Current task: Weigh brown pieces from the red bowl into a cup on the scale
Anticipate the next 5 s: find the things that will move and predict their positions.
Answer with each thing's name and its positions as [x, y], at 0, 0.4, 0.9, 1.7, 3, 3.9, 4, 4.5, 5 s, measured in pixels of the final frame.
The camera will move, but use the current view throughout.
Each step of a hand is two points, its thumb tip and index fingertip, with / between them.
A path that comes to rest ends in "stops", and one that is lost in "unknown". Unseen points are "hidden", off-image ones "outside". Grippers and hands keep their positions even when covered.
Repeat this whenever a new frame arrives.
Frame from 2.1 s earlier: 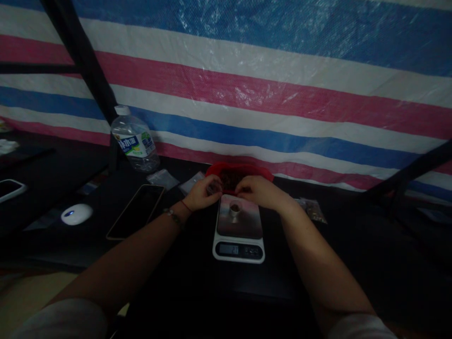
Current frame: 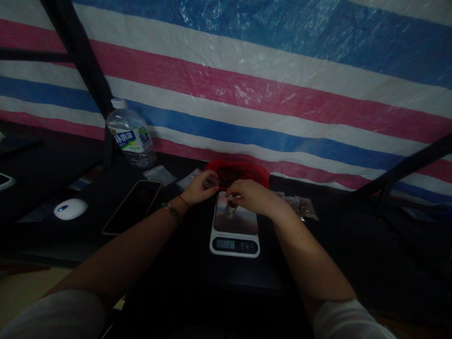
right hand: [233, 200]/[224, 199] [242, 189]/[231, 193] [267, 157]/[272, 127] [235, 180]/[230, 176] [234, 201]/[227, 201] [244, 184]/[240, 182] [244, 186]/[240, 184] [248, 182]/[243, 180] [248, 186]/[242, 184]

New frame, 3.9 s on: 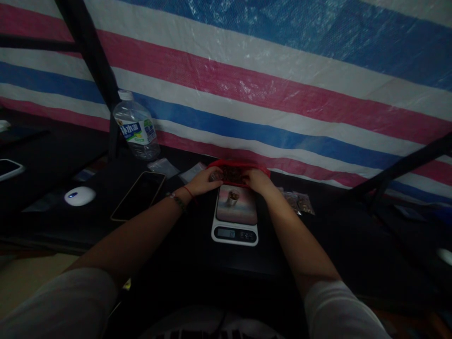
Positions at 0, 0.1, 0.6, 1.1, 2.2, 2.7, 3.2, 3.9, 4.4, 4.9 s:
small clear cup: [232, 199] [232, 199] [232, 199] [232, 199] [230, 184] [231, 175] [228, 174] [233, 190] stops
small clear zip bag: [215, 176] [216, 176] [216, 175] [216, 176] [215, 176] [220, 178] [217, 177] [216, 173] [224, 175] [227, 174]
left hand: [223, 182]/[223, 174] [223, 183]/[223, 174] [223, 183]/[223, 174] [223, 182]/[223, 174] [224, 183]/[221, 177] [229, 189]/[224, 177] [228, 184]/[223, 174] [226, 180]/[218, 159] [227, 186]/[229, 167] [226, 177]/[227, 169]
right hand: [245, 179]/[241, 176] [244, 181]/[241, 178] [248, 177]/[243, 175] [248, 181]/[242, 179] [236, 193]/[228, 182] [229, 183]/[229, 169] [230, 180]/[225, 166] [228, 182]/[222, 170] [236, 173]/[231, 176] [234, 169]/[231, 173]

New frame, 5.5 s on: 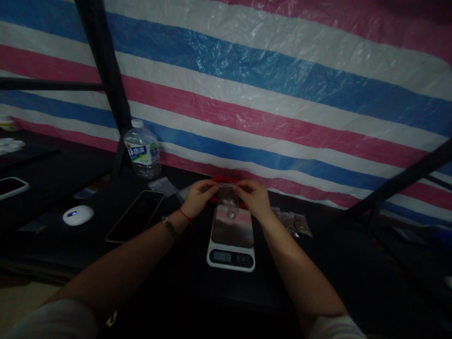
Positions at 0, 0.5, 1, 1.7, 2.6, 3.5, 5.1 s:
small clear zip bag: [227, 195] [226, 198] [224, 202] [228, 200] [272, 211] [263, 218] hidden
small clear zip bag: hidden hidden hidden hidden [196, 189] [209, 186] [221, 206]
left hand: [219, 187]/[218, 187] [220, 189]/[218, 189] [221, 194]/[222, 194] [222, 190]/[220, 193] [199, 183]/[196, 178] [218, 192]/[212, 171] [226, 216]/[230, 192]
right hand: [234, 187]/[233, 188] [230, 191]/[228, 192] [227, 195]/[225, 196] [232, 191]/[227, 192] [279, 201]/[276, 200] [241, 189]/[232, 189] unknown

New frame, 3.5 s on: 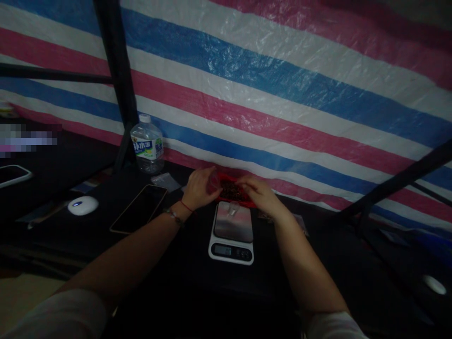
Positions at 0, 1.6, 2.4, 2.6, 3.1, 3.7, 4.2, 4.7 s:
small clear cup: [233, 209] [233, 209] [234, 206] [229, 197] [226, 192] [224, 191] [224, 191] [221, 187]
small clear zip bag: [213, 183] [223, 203] [230, 207] [223, 199] hidden hidden hidden hidden
left hand: [221, 189]/[216, 168] [227, 212]/[232, 190] [234, 213]/[235, 204] [227, 203]/[230, 196] [228, 198]/[227, 192] [228, 196]/[225, 190] [228, 195]/[226, 189] [225, 191]/[222, 186]

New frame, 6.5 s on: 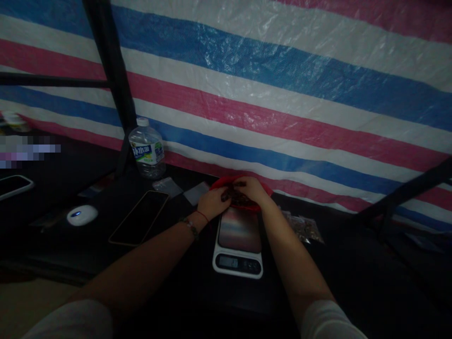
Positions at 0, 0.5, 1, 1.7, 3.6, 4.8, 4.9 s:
small clear cup: [227, 195] [226, 194] [226, 194] [225, 193] [235, 218] stops
left hand: [230, 198]/[229, 191] [230, 197]/[227, 192] [230, 198]/[226, 191] [229, 198]/[224, 190] [223, 197]/[223, 179] [226, 200]/[227, 185] [225, 198]/[226, 183]
right hand: [236, 188]/[232, 185] [229, 190]/[227, 190] [234, 190]/[223, 187] [238, 189]/[230, 188] [237, 222]/[234, 215] [235, 187]/[230, 189] [241, 186]/[234, 186]

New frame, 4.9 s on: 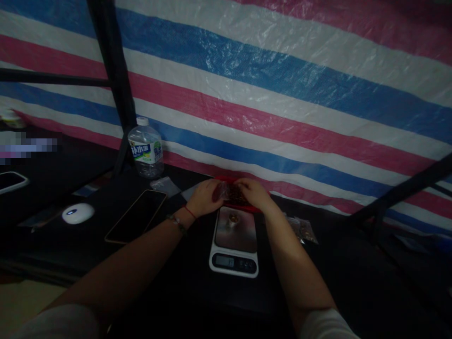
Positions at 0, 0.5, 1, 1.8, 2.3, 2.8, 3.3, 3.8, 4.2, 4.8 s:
right hand: [239, 186]/[232, 187] [239, 204]/[234, 200] [242, 200]/[236, 199] [245, 197]/[238, 195] [239, 213]/[232, 213] [238, 215]/[229, 214] [239, 201]/[232, 199] [241, 200]/[235, 199] [239, 203]/[234, 202] [236, 218]/[229, 218]

